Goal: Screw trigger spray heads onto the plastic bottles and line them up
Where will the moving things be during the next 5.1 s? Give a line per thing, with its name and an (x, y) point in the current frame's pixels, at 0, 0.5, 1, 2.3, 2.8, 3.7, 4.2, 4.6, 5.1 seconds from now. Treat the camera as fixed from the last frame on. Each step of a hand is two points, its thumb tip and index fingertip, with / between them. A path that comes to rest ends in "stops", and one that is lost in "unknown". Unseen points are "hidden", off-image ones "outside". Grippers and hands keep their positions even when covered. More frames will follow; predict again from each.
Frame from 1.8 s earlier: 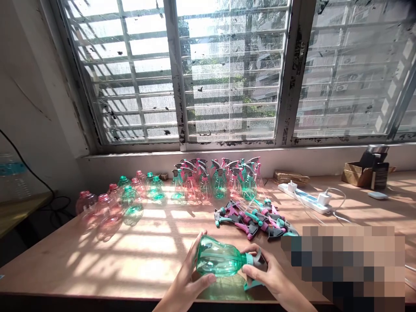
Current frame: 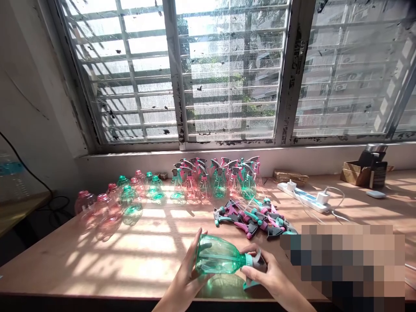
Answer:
left hand: (211, 270)/(199, 229) (212, 275)/(200, 232) (212, 278)/(199, 232) (216, 280)/(201, 232) (214, 280)/(200, 232) (213, 275)/(200, 232) stops
right hand: (243, 266)/(242, 255) (247, 259)/(246, 251) (247, 260)/(245, 252) (244, 264)/(243, 254) stops

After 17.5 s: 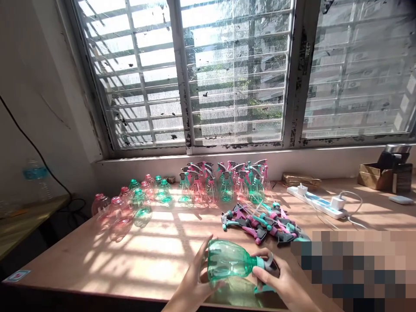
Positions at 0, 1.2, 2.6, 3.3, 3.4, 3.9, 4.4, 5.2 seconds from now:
left hand: (222, 284)/(211, 238) (221, 283)/(212, 236) (221, 286)/(214, 237) (221, 280)/(220, 241) (221, 282)/(219, 240) (220, 287)/(217, 240) (217, 286)/(216, 239) (222, 280)/(210, 236)

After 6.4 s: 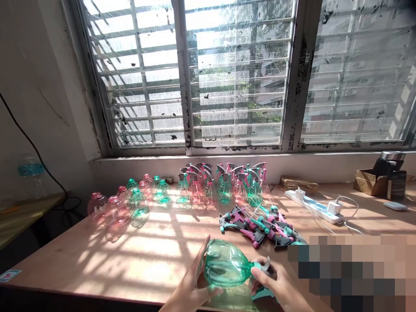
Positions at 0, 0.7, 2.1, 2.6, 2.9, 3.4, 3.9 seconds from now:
left hand: (220, 291)/(209, 237) (219, 288)/(210, 239) (215, 291)/(209, 239) (214, 285)/(209, 238) (213, 287)/(211, 240) (215, 287)/(211, 240) (214, 284)/(212, 241)
right hand: (252, 268)/(251, 271) (251, 269)/(250, 263) stops

